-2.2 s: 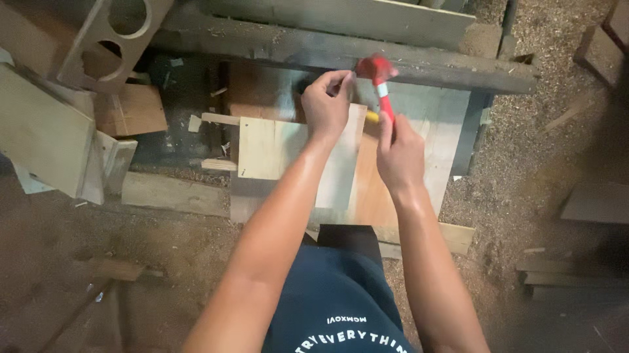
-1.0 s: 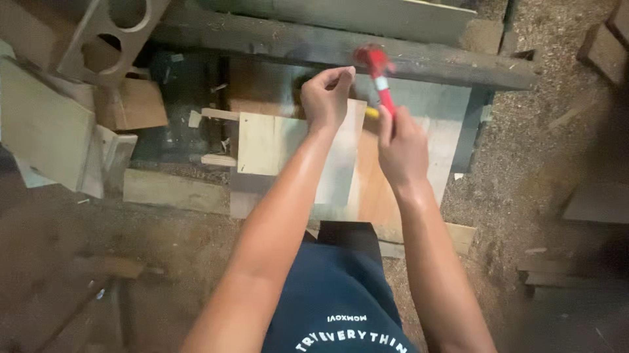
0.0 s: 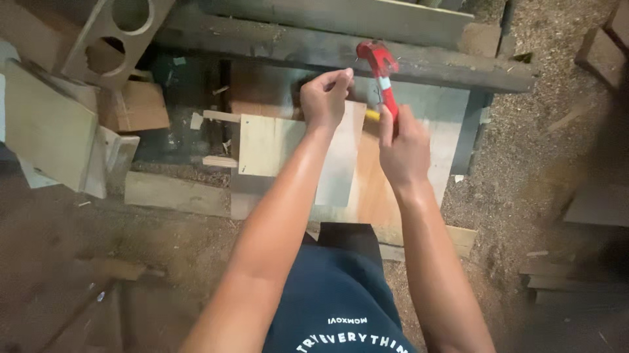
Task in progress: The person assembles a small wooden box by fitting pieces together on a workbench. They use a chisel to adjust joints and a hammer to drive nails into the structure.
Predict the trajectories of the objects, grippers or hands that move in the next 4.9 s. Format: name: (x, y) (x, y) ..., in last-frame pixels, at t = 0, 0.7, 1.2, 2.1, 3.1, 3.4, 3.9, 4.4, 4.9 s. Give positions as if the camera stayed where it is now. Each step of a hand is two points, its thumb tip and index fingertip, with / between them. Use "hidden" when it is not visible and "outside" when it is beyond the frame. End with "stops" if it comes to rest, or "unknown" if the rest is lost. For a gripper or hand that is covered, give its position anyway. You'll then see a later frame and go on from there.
red claw hammer: (386, 90) (379, 90) (379, 91) (381, 88) (441, 151) (433, 164) (434, 159) (399, 116) (378, 91)
small metal nail: (352, 74) (347, 73) (346, 74) (350, 71) (376, 164) (384, 170) (381, 142) (353, 73) (343, 68)
left hand: (346, 74)/(347, 78) (346, 70)/(348, 74) (345, 71)/(346, 74) (344, 70)/(346, 76) (356, 168)/(365, 160) (372, 174)/(378, 163) (369, 136)/(371, 132) (349, 80)/(342, 74) (346, 70)/(331, 69)
right hand: (380, 109)/(389, 123) (381, 110)/(390, 118) (380, 109)/(389, 119) (381, 110)/(388, 121) (400, 167)/(399, 170) (399, 174)/(394, 175) (403, 166)/(394, 167) (388, 133)/(385, 140) (376, 112)/(377, 110)

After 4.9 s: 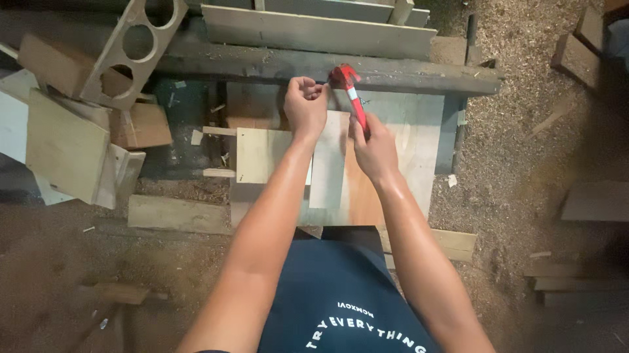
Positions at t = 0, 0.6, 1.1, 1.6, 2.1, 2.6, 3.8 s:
red claw hammer: (355, 101) (356, 96) (358, 95) (362, 89) (359, 90) (357, 96) (355, 95)
left hand: (327, 85)/(313, 85) (321, 82)/(323, 94) (329, 82)/(332, 90) (327, 83)/(331, 90) (328, 83)/(330, 91) stops

